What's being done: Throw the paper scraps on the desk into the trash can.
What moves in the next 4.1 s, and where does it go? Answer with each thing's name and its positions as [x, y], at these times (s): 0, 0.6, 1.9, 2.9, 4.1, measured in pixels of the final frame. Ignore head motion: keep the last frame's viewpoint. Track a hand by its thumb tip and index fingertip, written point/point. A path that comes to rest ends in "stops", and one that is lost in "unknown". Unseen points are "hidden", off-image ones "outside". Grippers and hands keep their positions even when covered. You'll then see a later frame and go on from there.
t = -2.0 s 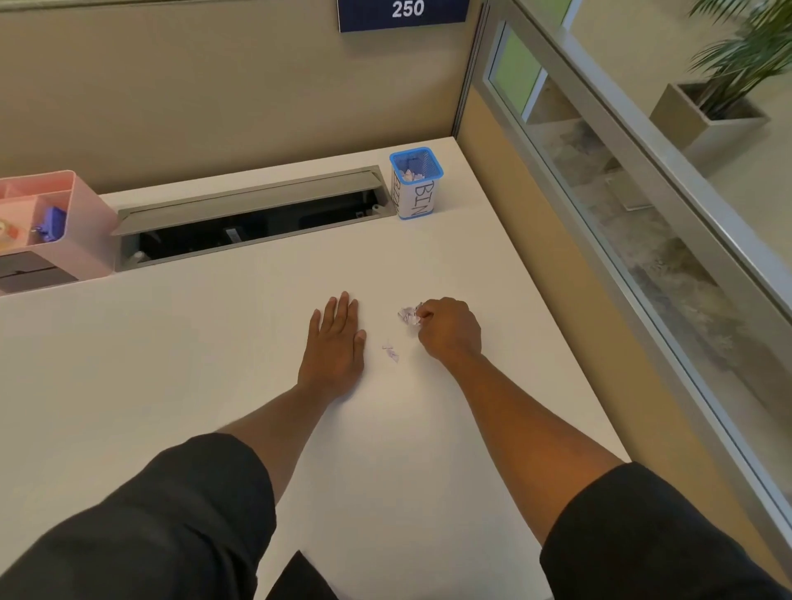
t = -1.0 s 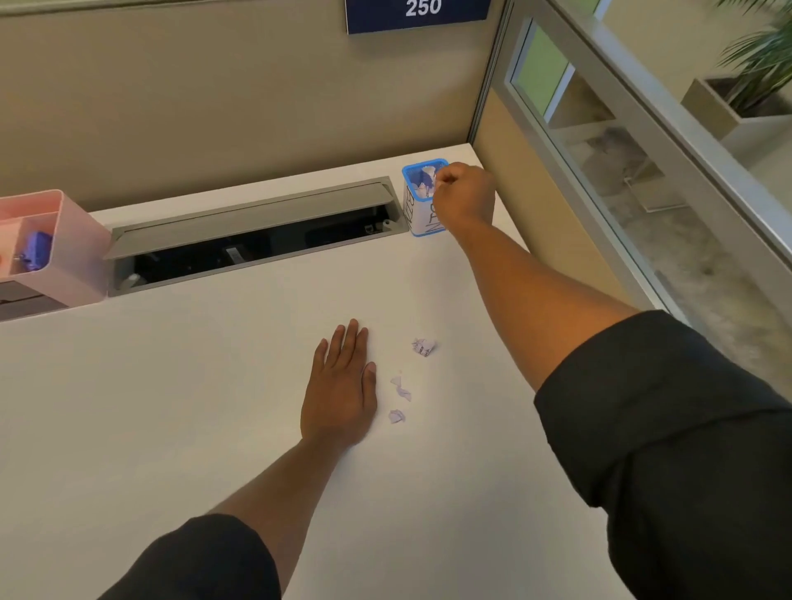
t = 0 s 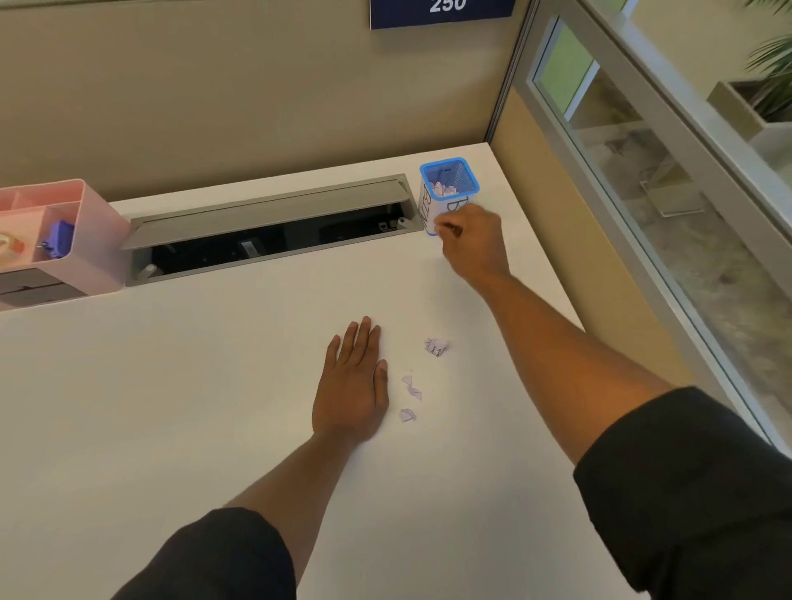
crumpled purple-marked paper ball: [437, 346] hidden [451, 170] hidden hidden
thin twisted paper strip: [411, 387] [411, 387] [411, 387] [411, 387] [412, 358]
right hand: [448, 226]/[440, 232] [421, 343]/[432, 321] [458, 171]/[456, 172] [417, 366]/[408, 354] [426, 356]/[410, 354]

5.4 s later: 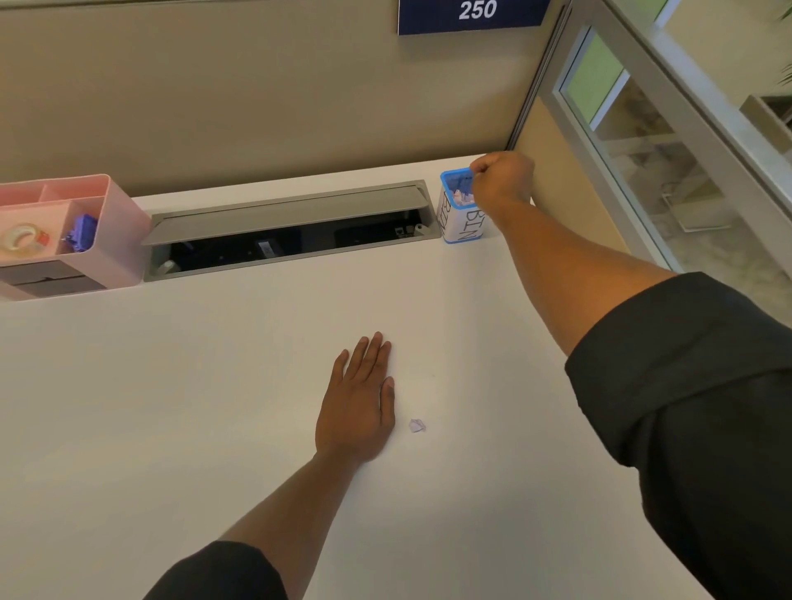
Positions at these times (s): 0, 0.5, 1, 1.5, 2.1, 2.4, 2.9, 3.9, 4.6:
small folded purple paper scrap: [417, 426] [417, 426] [417, 426] [417, 426] [417, 426] [417, 426] [415, 425] [462, 196] hidden
right hand: [479, 176]/[475, 171] [443, 283]/[435, 277] [439, 377]/[445, 371] [448, 387]/[437, 379] [447, 380]/[439, 376] [423, 421]/[421, 413] [423, 430]/[411, 424] [472, 196]/[465, 195] [469, 178]/[474, 170]

